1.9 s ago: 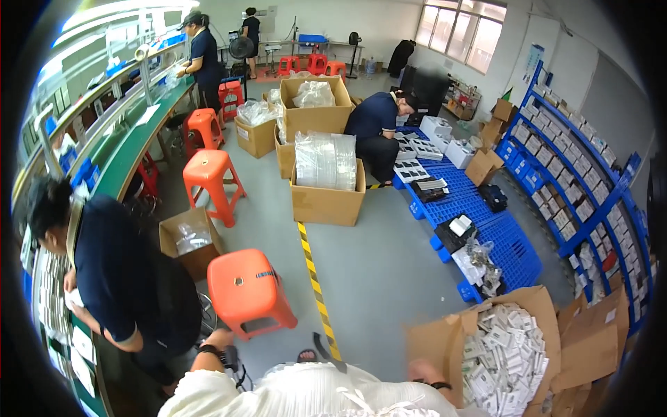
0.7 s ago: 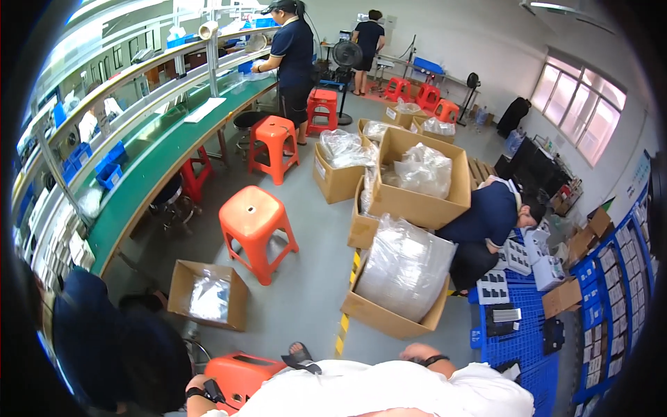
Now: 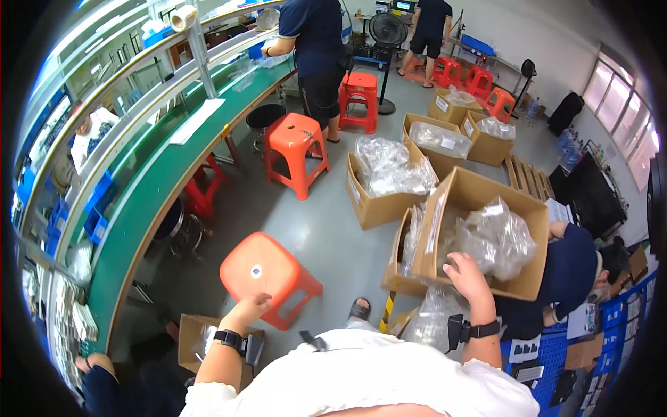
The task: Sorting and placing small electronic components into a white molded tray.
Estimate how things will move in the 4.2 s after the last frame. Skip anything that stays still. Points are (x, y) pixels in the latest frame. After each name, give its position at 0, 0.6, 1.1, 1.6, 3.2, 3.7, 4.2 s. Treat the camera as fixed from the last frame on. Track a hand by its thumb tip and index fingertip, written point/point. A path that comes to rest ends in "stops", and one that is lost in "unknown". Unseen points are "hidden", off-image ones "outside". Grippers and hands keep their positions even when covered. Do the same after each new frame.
left hand: (269, 308)/(267, 301) (237, 263)/(232, 269) (312, 107)/(312, 115) (391, 92)/(390, 100) (431, 90)/(429, 93) (398, 76)/(398, 77) (435, 78)/(433, 80)
right hand: (444, 272)/(448, 261) (387, 162)/(384, 161) (403, 153)/(409, 156) (421, 152)/(423, 158) (464, 143)/(466, 146) (449, 109)/(447, 113) (451, 108)/(451, 110)

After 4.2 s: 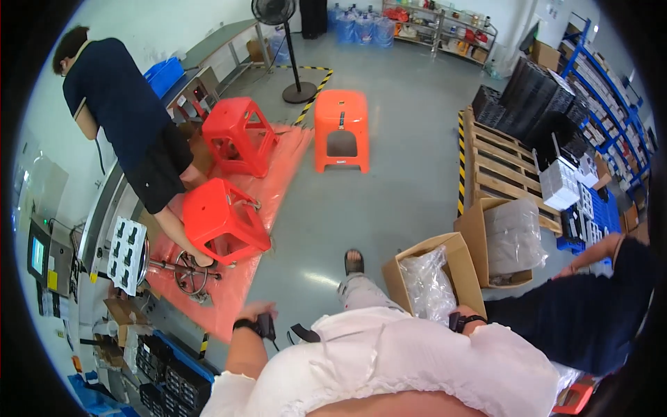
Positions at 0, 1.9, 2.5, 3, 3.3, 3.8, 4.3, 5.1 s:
orange plastic stool: (342, 127) (355, 133) (364, 142) (324, 133) (311, 133) (288, 133) (318, 152) hidden
left hand: (271, 299)/(273, 304) (226, 127)/(226, 134) (224, 140)/(225, 147) (218, 146)/(220, 151) (234, 145)/(236, 150) (234, 131)/(219, 131) stops
right hand: (447, 314)/(449, 312) (348, 149)/(347, 153) (351, 162)/(354, 165) (309, 140)/(311, 144) (318, 104)/(320, 106) (294, 131)/(295, 138) (320, 142)/(326, 146) (290, 154)/(289, 159)

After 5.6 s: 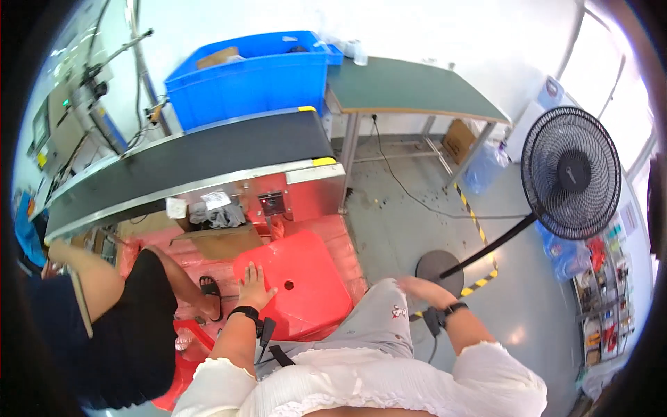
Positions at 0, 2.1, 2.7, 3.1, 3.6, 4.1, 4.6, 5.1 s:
left hand: (275, 290)/(257, 267) (252, 314)/(245, 298) (210, 309)/(201, 305) (221, 307)/(213, 309) (224, 303)/(215, 304) (225, 303)/(216, 306) (215, 304)/(204, 300) (215, 304)/(206, 307)
right hand: (396, 295)/(389, 292) (419, 313)/(415, 317) (381, 279)/(394, 272) (366, 285)/(379, 269) (335, 308)/(354, 289) (337, 307)/(354, 289) (339, 302)/(349, 284) (304, 244)/(315, 252)

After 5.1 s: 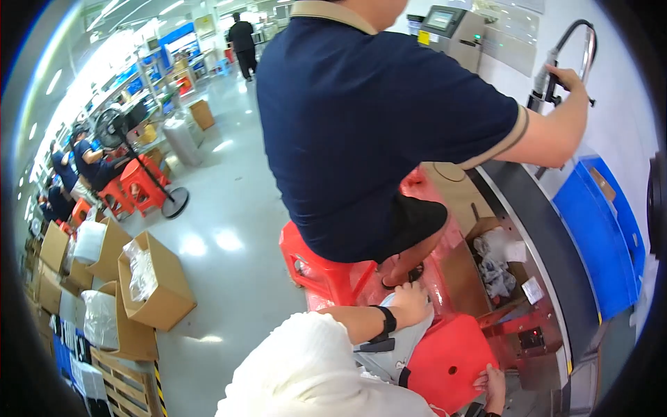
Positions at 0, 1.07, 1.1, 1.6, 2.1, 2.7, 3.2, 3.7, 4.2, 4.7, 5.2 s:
left hand: (429, 305)/(421, 293) (408, 292)/(404, 278) (407, 291)/(404, 277) (409, 285)/(404, 271) (406, 285)/(402, 271) (408, 287)/(404, 275) (406, 292)/(402, 278) (406, 291)/(401, 277) (403, 288)/(399, 275) stops
right hand: (486, 367)/(477, 378) (448, 397)/(459, 404) (448, 397)/(455, 404) (454, 395)/(444, 403) (454, 394)/(448, 405) (455, 395)/(449, 402) (454, 397)/(445, 405) stops

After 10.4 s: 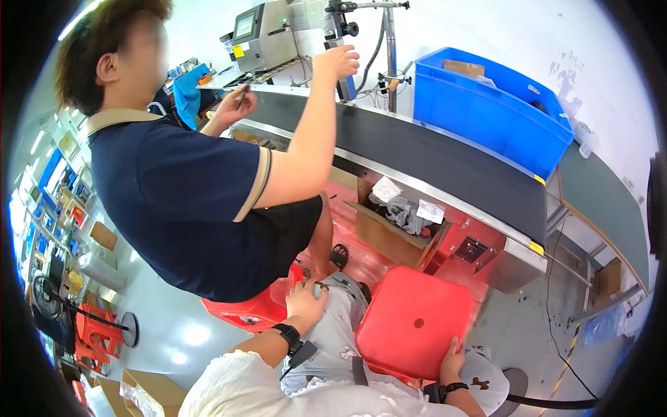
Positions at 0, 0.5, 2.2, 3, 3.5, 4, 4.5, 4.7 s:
right hand: (456, 337)/(454, 344) (464, 331)/(458, 335) (445, 331)/(471, 316) (432, 331)/(463, 318) (428, 333)/(462, 320) (440, 329)/(462, 318) (425, 335)/(462, 319) (436, 331)/(462, 319)

